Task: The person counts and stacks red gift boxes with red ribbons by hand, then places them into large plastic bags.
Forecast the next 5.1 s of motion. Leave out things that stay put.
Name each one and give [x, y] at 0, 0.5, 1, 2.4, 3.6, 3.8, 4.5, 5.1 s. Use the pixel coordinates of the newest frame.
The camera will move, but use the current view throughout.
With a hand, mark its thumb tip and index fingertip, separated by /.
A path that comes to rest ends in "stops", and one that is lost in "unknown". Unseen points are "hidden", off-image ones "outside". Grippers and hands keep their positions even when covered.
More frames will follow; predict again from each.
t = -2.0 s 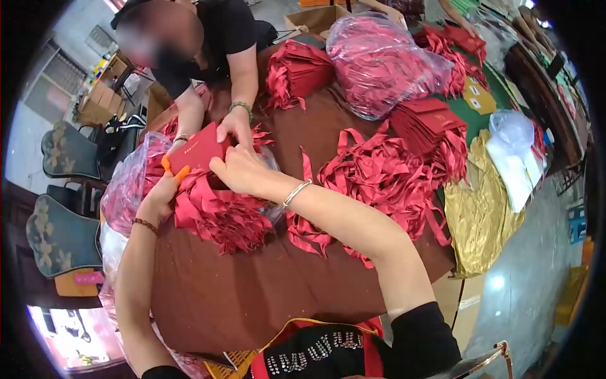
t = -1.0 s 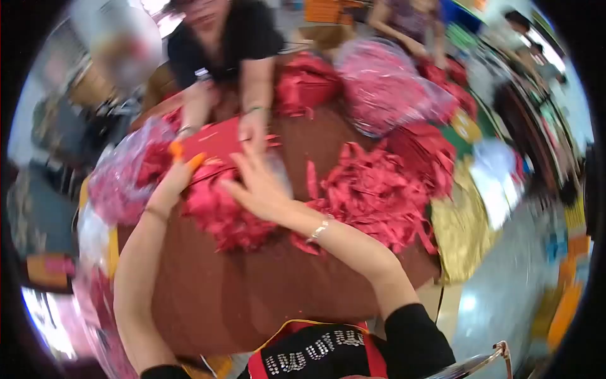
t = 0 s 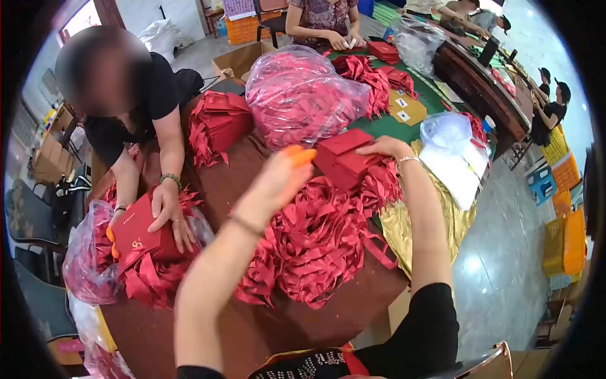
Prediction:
stack of red gift bags with ribbon handles: [348, 159] [350, 155] [369, 144] [190, 371] [201, 378] [199, 370] [195, 371] [198, 378]
left hand: [259, 159]/[259, 143] [337, 164]/[318, 153] [350, 169]/[333, 146] [223, 374]/[186, 359] [229, 378]/[177, 355] [220, 369]/[186, 350] [228, 376]/[180, 367] [222, 373]/[192, 371]
right hand: [356, 147]/[369, 151] [355, 152]/[357, 155] [378, 152]/[370, 135] outside/[172, 344] [193, 335]/[179, 306] [201, 328]/[190, 306] [232, 362]/[193, 345] [206, 346]/[207, 343]

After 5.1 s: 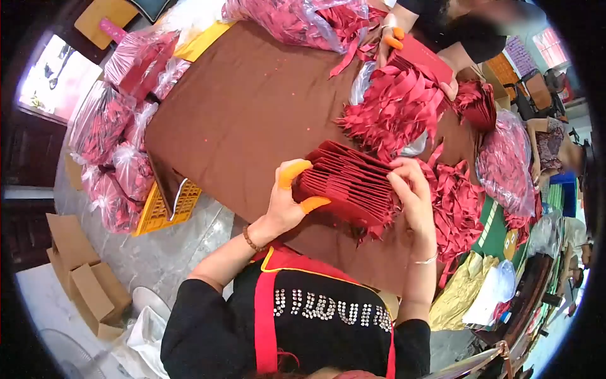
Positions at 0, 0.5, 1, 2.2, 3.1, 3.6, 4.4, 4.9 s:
stack of red gift bags with ribbon handles: [348, 185] [349, 184] [355, 183] [359, 178] [354, 168] [362, 166] [368, 169] [375, 174]
left hand: [326, 201]/[307, 163] [325, 203]/[309, 162] [329, 208]/[321, 176] [334, 188]/[327, 143] [332, 174]/[324, 121] [337, 181]/[328, 135] [351, 171]/[341, 118] [348, 177]/[340, 129]
right hand: [400, 182]/[391, 178] [374, 176]/[379, 149] [380, 156]/[381, 144] [379, 159]/[376, 150] [383, 153]/[377, 147] [395, 136]/[382, 137] [391, 144]/[379, 146] [432, 194]/[427, 155]

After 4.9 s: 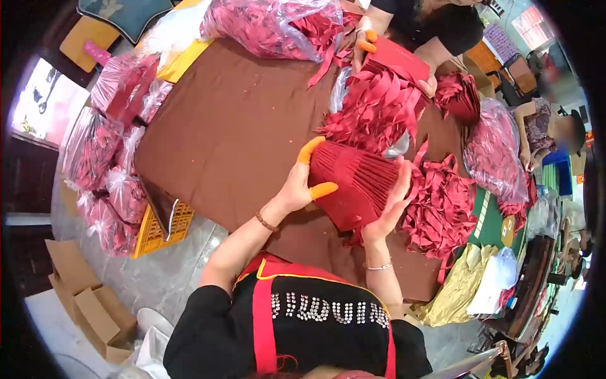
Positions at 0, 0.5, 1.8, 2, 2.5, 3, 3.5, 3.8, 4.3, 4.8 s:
stack of red gift bags with ribbon handles: [353, 183] [338, 181] [327, 175] [328, 177] [361, 158] [319, 145] [299, 157] [283, 148] [283, 154] [406, 22]
left hand: [328, 188]/[317, 143] [326, 191]/[308, 148] [313, 181]/[314, 151] [314, 185]/[299, 135] [327, 183]/[334, 156] [283, 152]/[308, 133] [283, 210]/[274, 158] [262, 177]/[266, 142] [271, 171]/[275, 149] [327, 7]/outside
right hand: [411, 198]/[405, 158] [376, 181]/[365, 151] [347, 185]/[364, 153] [345, 189]/[363, 158] [364, 191]/[390, 153] [376, 167]/[326, 152] [315, 169]/[317, 150] [305, 183]/[315, 143] [309, 165]/[315, 145] [409, 43]/[413, 14]

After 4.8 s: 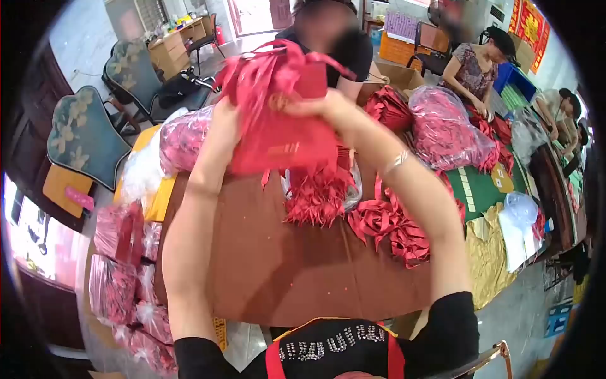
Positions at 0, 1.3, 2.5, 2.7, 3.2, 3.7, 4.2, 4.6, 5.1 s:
stack of red gift bags with ribbon handles: [280, 116] [318, 122] [311, 130] [314, 131] [336, 139] [311, 141] stops
left hand: [231, 136]/[229, 116] [276, 122]/[273, 124] [282, 113]/[284, 109] [286, 111]/[288, 105] [306, 125]/[308, 116] [309, 128]/[309, 115] [306, 129]/[305, 118] [301, 129]/[301, 118] [305, 130]/[305, 122]
right hand: [280, 142]/[276, 112] [337, 101]/[344, 100] [330, 153]/[352, 133] [331, 152]/[349, 132] [353, 161]/[366, 145] [356, 170]/[359, 159] [369, 168]/[374, 149] [362, 162]/[361, 159] [364, 163]/[363, 158]

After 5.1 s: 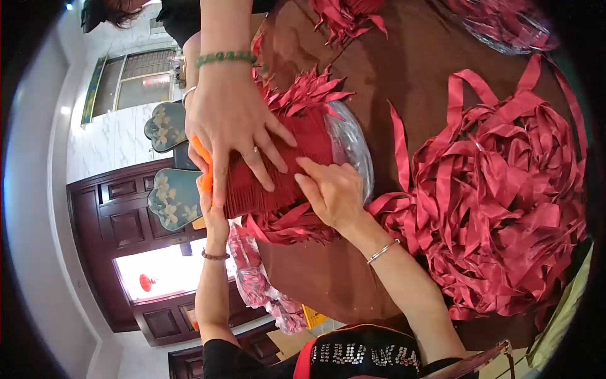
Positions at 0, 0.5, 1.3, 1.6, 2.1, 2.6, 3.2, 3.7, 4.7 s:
stack of red gift bags with ribbon handles: [241, 182] [235, 168] [234, 168] [237, 175] [253, 169] [254, 159] [251, 154] [250, 153] [244, 133]
stack of red gift bags with ribbon handles: [348, 15] [348, 15] [348, 15] [348, 15] [354, 9] [368, 31] [385, 34] [377, 56] [324, 308]
left hand: [218, 185]/[218, 167] [217, 182]/[218, 167] [212, 188]/[205, 170] [217, 181]/[218, 168] [218, 175]/[217, 166] [217, 176]/[213, 168] [217, 178]/[214, 166] [219, 179]/[215, 165] [179, 212]/[174, 201]
right hand: [300, 179]/[302, 162] [324, 161]/[323, 140] [358, 156]/[345, 137] [346, 160]/[340, 146] outside outside [372, 14]/outside [387, 42]/[385, 13] outside

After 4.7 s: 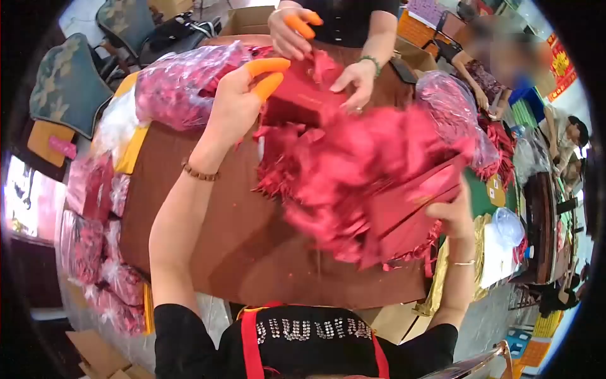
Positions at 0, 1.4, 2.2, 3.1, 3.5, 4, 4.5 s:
stack of red gift bags with ribbon handles: [398, 194] [214, 251] [224, 239] [232, 240] [228, 252] [255, 253] [263, 241]
left hand: [272, 77]/[276, 66] [213, 267]/[199, 226] [214, 266]/[172, 211] [233, 268]/[190, 218] [228, 269]/[187, 224] [236, 267]/[202, 210] [215, 295]/[216, 205]
right hand: [453, 191]/[459, 158] [218, 248]/[215, 236] [258, 224]/[266, 224] [247, 237]/[248, 194] [275, 215]/[261, 201] [268, 293]/[290, 234] [276, 264]/[294, 235]

